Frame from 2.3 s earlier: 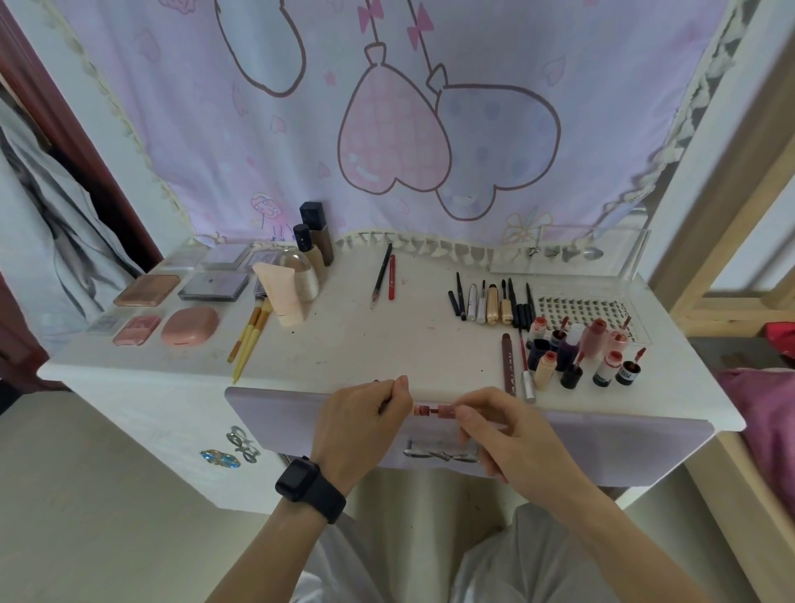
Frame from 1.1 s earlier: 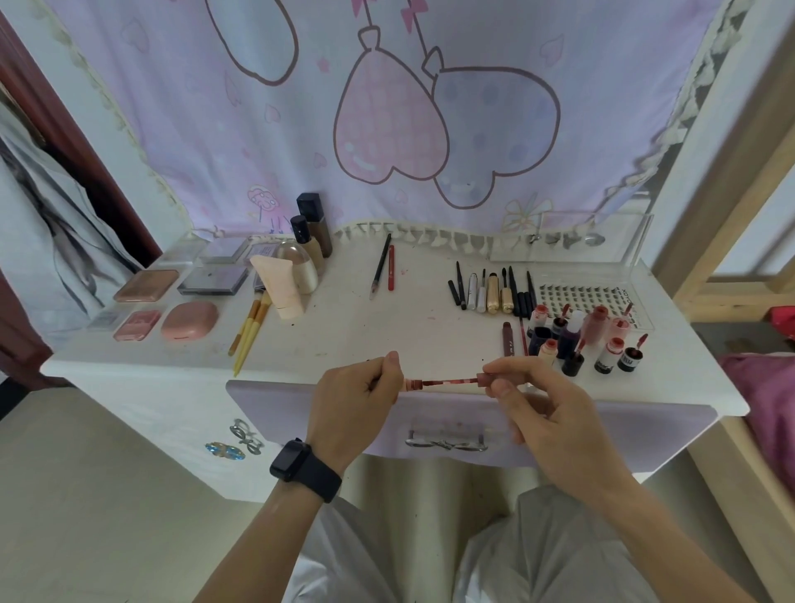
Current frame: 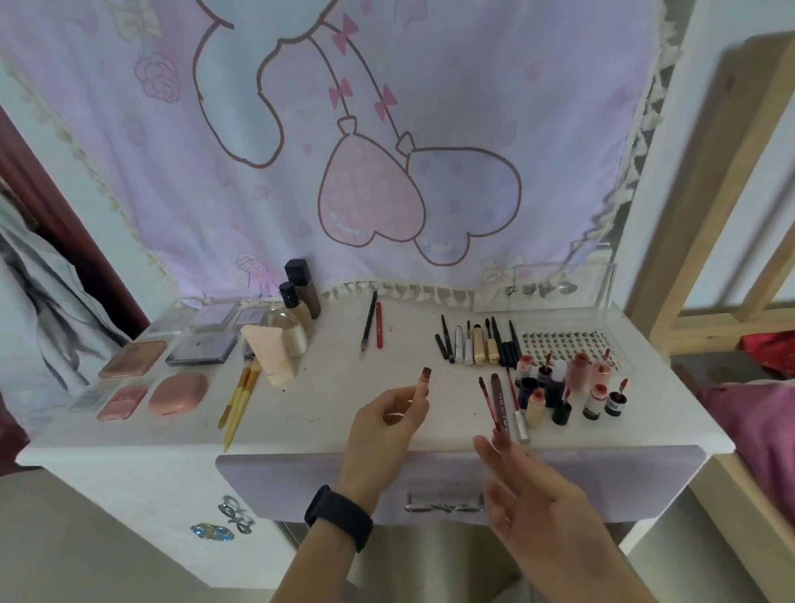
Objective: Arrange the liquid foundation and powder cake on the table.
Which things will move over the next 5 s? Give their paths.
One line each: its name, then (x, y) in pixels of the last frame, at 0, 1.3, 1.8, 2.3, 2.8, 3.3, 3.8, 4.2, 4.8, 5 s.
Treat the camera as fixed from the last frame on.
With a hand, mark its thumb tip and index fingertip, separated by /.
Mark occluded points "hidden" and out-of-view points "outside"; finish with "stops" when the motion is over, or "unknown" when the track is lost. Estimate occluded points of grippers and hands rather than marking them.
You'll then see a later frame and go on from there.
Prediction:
peach lip gloss tube: (421, 388) (435, 403) (459, 392) (470, 389) (470, 389) (468, 394) stops
lip gloss wand cap: (497, 429) (460, 411) (470, 403) (481, 400) stops
left hand: (425, 391)/(428, 389) (438, 394)/(433, 397) (467, 395)/(456, 395) (479, 390)/(466, 392) (475, 387)/(469, 395) (468, 403)/(469, 400) (465, 403)/(466, 397) (407, 388)/(410, 378) (355, 388)/(342, 363) (353, 387)/(342, 363)
right hand: (499, 450)/(475, 440) (446, 407)/(472, 412) (464, 410)/(464, 416) (476, 408)/(477, 407) (480, 412)/(486, 415) (477, 430)/(484, 423) (479, 426)/(487, 423) (466, 436)/(470, 415) (383, 345)/(392, 335) (374, 326)/(392, 334)

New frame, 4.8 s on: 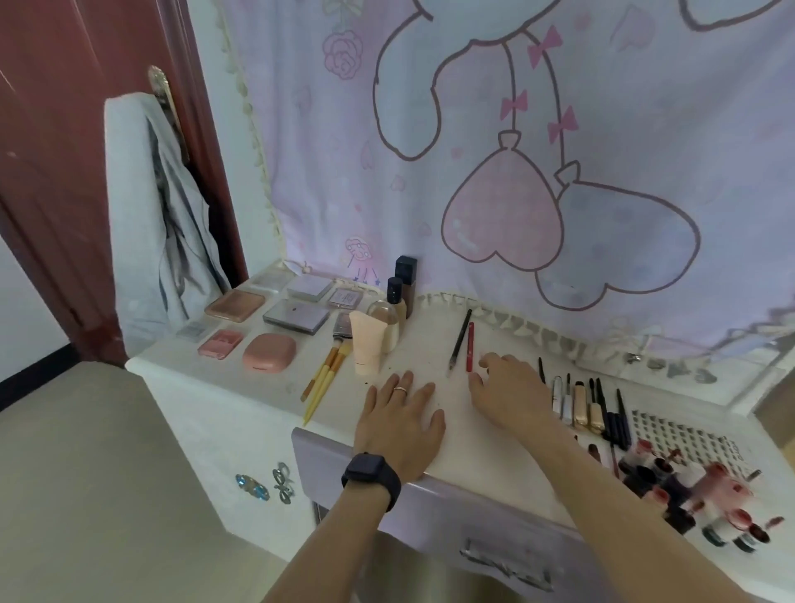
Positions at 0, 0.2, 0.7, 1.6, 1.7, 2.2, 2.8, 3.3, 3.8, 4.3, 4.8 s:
red makeup pencil: (470, 347) (468, 339) (496, 357) (481, 360) (478, 358) (496, 443) (555, 523) (552, 530) (636, 475) (589, 418) (525, 369)
small red pencil cap: hidden hidden hidden hidden hidden hidden hidden hidden (439, 444) (476, 392) (476, 376)
left hand: (437, 407)/(427, 375) (435, 406)/(426, 375) (432, 405)/(425, 377) (430, 404)/(424, 378) (430, 404)/(425, 378) (482, 405)/(481, 390) (527, 503)/(518, 503) (503, 516)/(488, 497) (435, 444)/(445, 453) (477, 400)/(489, 395) (482, 377)/(474, 375)
right hand: (474, 371)/(482, 363) (467, 348)/(481, 361) (491, 357)/(498, 371) (495, 378)/(500, 356) (497, 375)/(502, 356) (520, 478)/(518, 458) (575, 500)/(596, 572) (594, 507)/(627, 596) (704, 500)/(688, 562) (589, 468)/(563, 462) (527, 396)/(522, 400)

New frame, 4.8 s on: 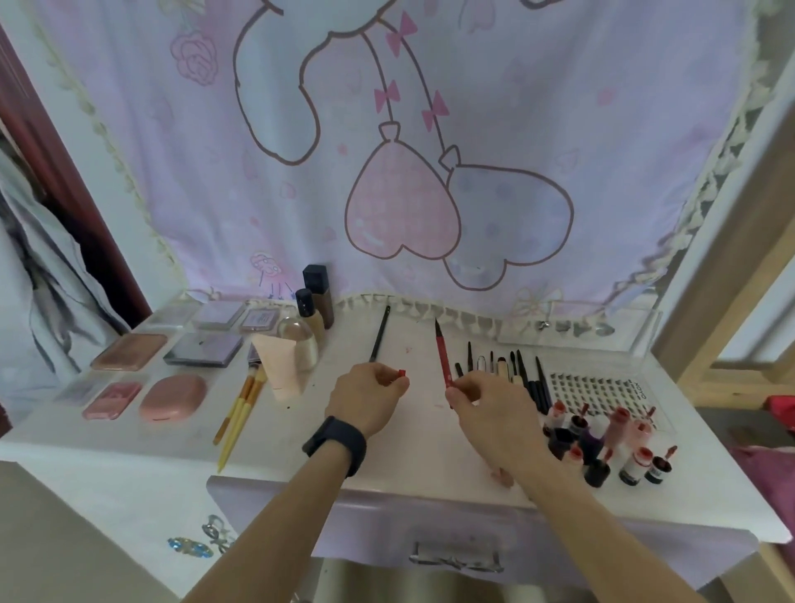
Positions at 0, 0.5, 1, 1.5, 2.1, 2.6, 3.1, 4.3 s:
small red pencil cap: (401, 374) (420, 364) (432, 374) (442, 369) (445, 372) stops
long black makeup pencil: (380, 333) (380, 333) (380, 333) (380, 333) (380, 333) (380, 333) (380, 333) (390, 430)
left hand: (406, 374)/(400, 374) (427, 360)/(417, 362) (437, 375)/(438, 356) (448, 379)/(449, 373) (457, 382)/(458, 374) (418, 402)/(424, 385) (355, 433)/(347, 401) (408, 441)/(409, 398)
right hand: (448, 385)/(444, 390) (448, 369)/(452, 371) (475, 361)/(474, 359) (705, 457)/(717, 440) (677, 507)/(715, 475) (675, 528)/(675, 497) (392, 426)/(393, 412) (445, 468)/(456, 504)

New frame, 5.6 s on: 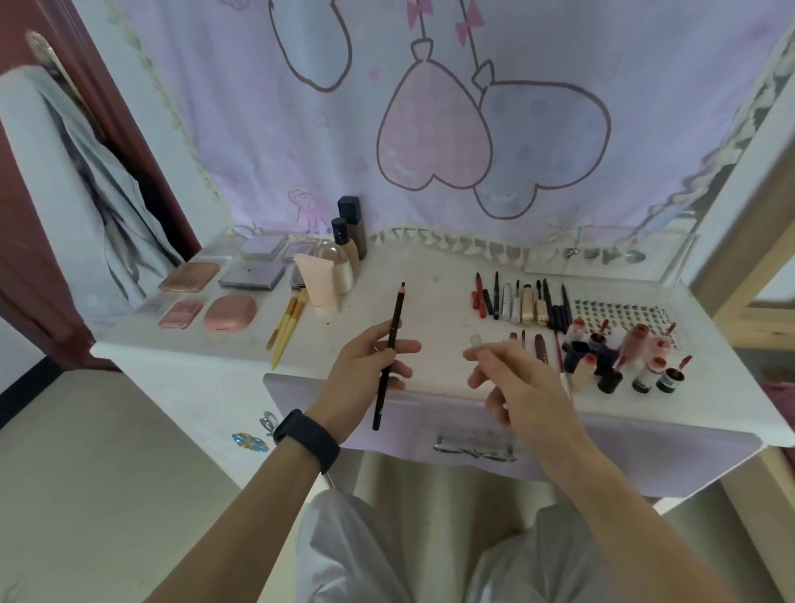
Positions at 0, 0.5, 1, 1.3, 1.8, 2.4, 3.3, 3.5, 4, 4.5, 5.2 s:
long black makeup pencil: (389, 356) (410, 307) (444, 282) (451, 279) (451, 277) (457, 280) stops
small clear pencil cap: (476, 341) (465, 302) (457, 277) (459, 283) (463, 293) (468, 288) (473, 285) hidden hidden hidden hidden
peach squeeze tube: (318, 282) (318, 282) (318, 282) (318, 282) (318, 282) (318, 282) (318, 282) (318, 282) (318, 282) (316, 274) (404, 335)
peach tube cap: (325, 311) (325, 311) (325, 311) (325, 311) (325, 311) (325, 311) (325, 311) (325, 311) (325, 311) (372, 324) (442, 343)
left hand: (390, 349)/(404, 324) (417, 291)/(417, 288) (453, 271)/(445, 275) (444, 273)/(442, 265) (455, 297)/(457, 294) (453, 292)/(467, 287) (443, 304)/(452, 284) (424, 319)/(432, 299) (322, 315)/(301, 292) (322, 276)/(314, 260) (392, 334)/(377, 325)
right hand: (481, 351)/(463, 358) (462, 306)/(460, 316) (458, 275)/(466, 274) (463, 276)/(467, 273) (470, 285)/(467, 283) (468, 290)/(465, 292) (472, 296)/(465, 288) (452, 322)/(450, 301) (405, 380)/(416, 358) (410, 378)/(419, 355) (442, 329)/(434, 350)

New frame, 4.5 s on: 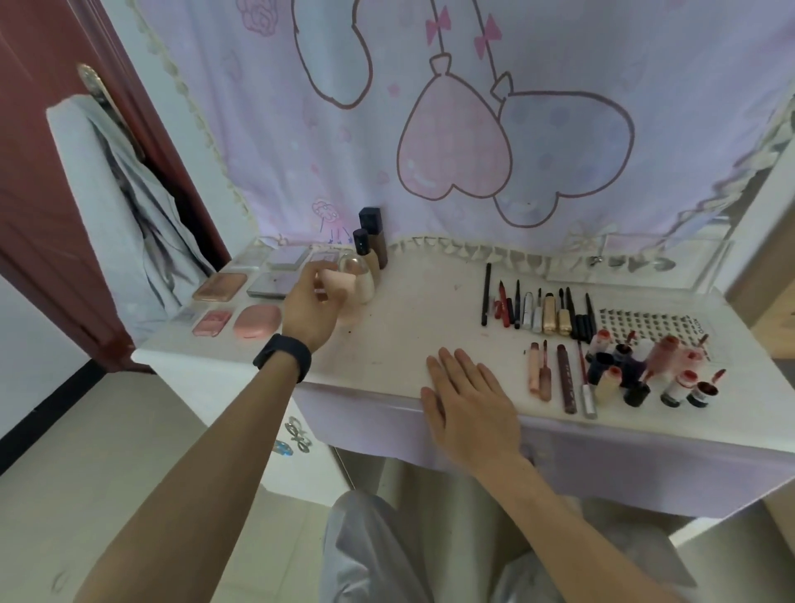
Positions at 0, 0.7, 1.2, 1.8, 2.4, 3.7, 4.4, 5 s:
peach squeeze tube: (338, 285) (423, 345) (421, 343) (414, 341) (397, 321) (442, 272) stops
peach tube cap: (391, 332) (462, 353) (452, 340) (445, 337) (453, 334) (470, 263) (461, 256) (469, 260)
left hand: (344, 287)/(335, 271) (411, 345)/(397, 336) (423, 346)/(419, 336) (414, 345)/(411, 335) (399, 318)/(394, 321) (438, 270)/(428, 265) (426, 273)/(424, 262) (366, 293)/(327, 266)
right hand: (430, 388)/(438, 365) (461, 340)/(453, 361) (454, 321)/(445, 341) (450, 331)/(444, 320) (451, 338)/(459, 328) (481, 264)/(480, 259) (466, 271)/(468, 255) (425, 354)/(432, 334)

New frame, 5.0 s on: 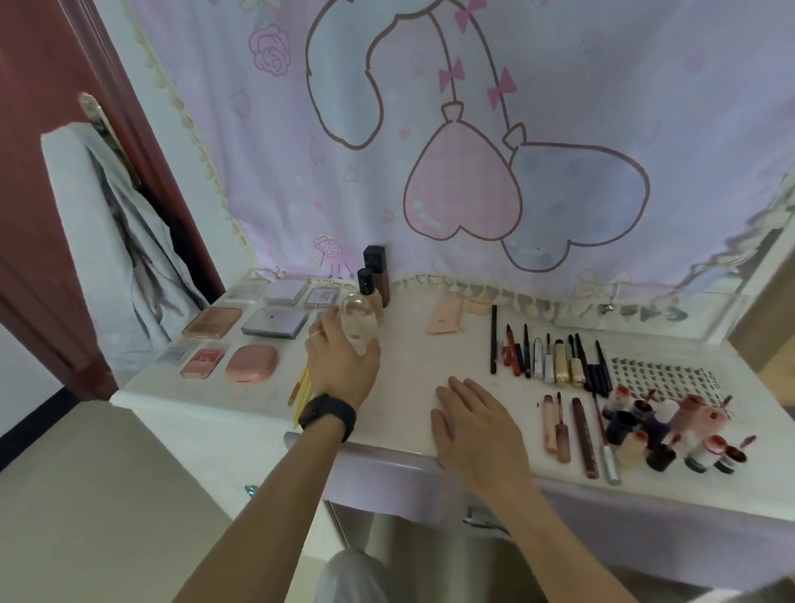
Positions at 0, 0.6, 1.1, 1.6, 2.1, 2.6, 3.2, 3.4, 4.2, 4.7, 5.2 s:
rounded white bottle: (359, 327) (360, 324) (434, 392) (436, 402) (421, 397) (422, 398) (421, 396) (419, 394) (416, 392) (392, 355) (431, 331)
metallic domed bottle cap: (356, 306) (360, 306) (464, 386) (464, 394) (449, 396) (450, 397) (449, 393) (449, 391) (471, 389) (465, 389) (458, 388)
left hand: (373, 339)/(332, 311) (383, 310)/(351, 312) (459, 407)/(434, 343) (456, 404)/(434, 378) (410, 376)/(426, 380) (409, 377)/(428, 381) (408, 377)/(426, 383) (407, 375)/(427, 382) (403, 375)/(422, 383) (385, 347)/(394, 346) (440, 341)/(428, 325)
right hand: (436, 410)/(441, 385) (439, 410)/(443, 382) (471, 376)/(456, 380) (467, 377)/(462, 411) (443, 389)/(449, 408) (445, 391)/(439, 386) (442, 405)/(443, 384) (446, 403)/(443, 381) (462, 398)/(466, 370) (456, 395)/(472, 382) (452, 394)/(467, 382)

